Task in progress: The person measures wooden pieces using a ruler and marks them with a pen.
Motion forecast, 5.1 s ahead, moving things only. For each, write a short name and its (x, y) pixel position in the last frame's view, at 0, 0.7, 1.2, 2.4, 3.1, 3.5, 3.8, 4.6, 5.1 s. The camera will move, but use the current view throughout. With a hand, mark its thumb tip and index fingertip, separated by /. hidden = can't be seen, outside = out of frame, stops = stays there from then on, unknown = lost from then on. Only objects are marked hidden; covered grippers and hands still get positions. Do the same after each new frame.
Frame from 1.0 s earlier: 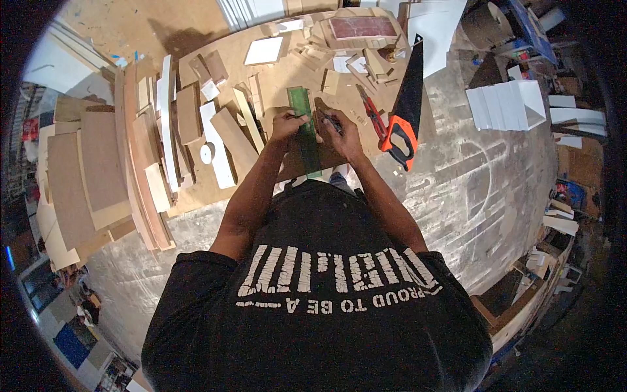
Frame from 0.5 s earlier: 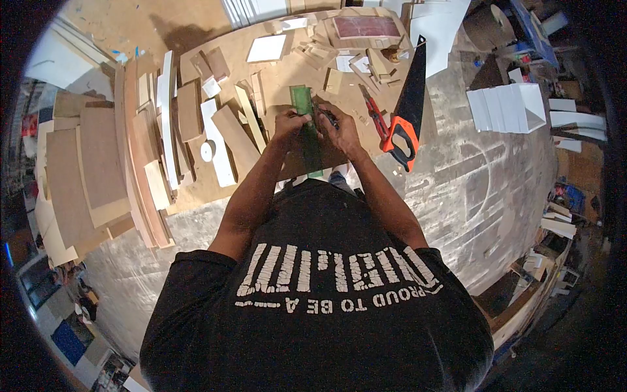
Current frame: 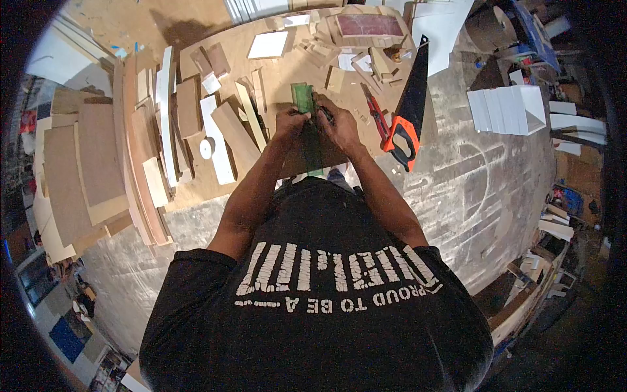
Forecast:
green transparent ruler: (310, 128) (310, 129) (310, 129) (309, 129) (277, 125) (272, 123) stops
black pen: (327, 115) (325, 110) (325, 118) (324, 118) (391, 138) (381, 137) (363, 107) (349, 110) (350, 109)
left hand: (308, 114)/(307, 112) (310, 115)/(308, 113) (308, 116)/(305, 114) (307, 114)/(304, 111) (280, 102)/(267, 94) (310, 124)/(302, 114) (304, 118)/(297, 105) (305, 119)/(300, 110) (305, 119)/(299, 111)
right hand: (320, 112)/(320, 101) (317, 109)/(318, 101) (320, 119)/(321, 113) (319, 114)/(319, 106) (384, 128)/(381, 125) (370, 133)/(366, 128) (346, 106)/(346, 105) (331, 111)/(331, 109) (332, 109)/(332, 107)

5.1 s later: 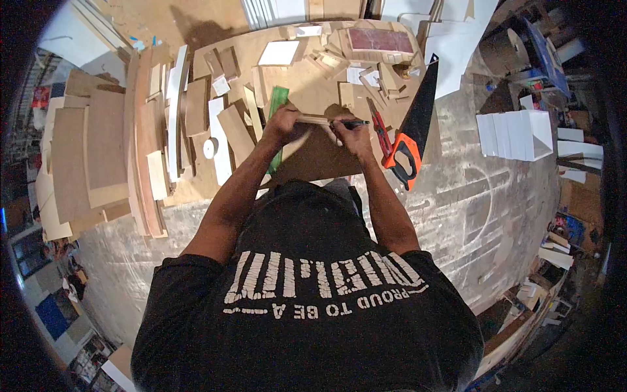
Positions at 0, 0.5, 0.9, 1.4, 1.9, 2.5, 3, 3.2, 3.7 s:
black pen: (354, 122) (325, 113) (325, 114) (329, 111) (328, 115) (333, 116) stops
narrow wooden strip: (315, 120) (302, 118) stops
right hand: (335, 121)/(336, 119) (310, 116)/(313, 114) (311, 117)/(314, 117) (314, 113)/(317, 113) (314, 118)/(316, 117) stops

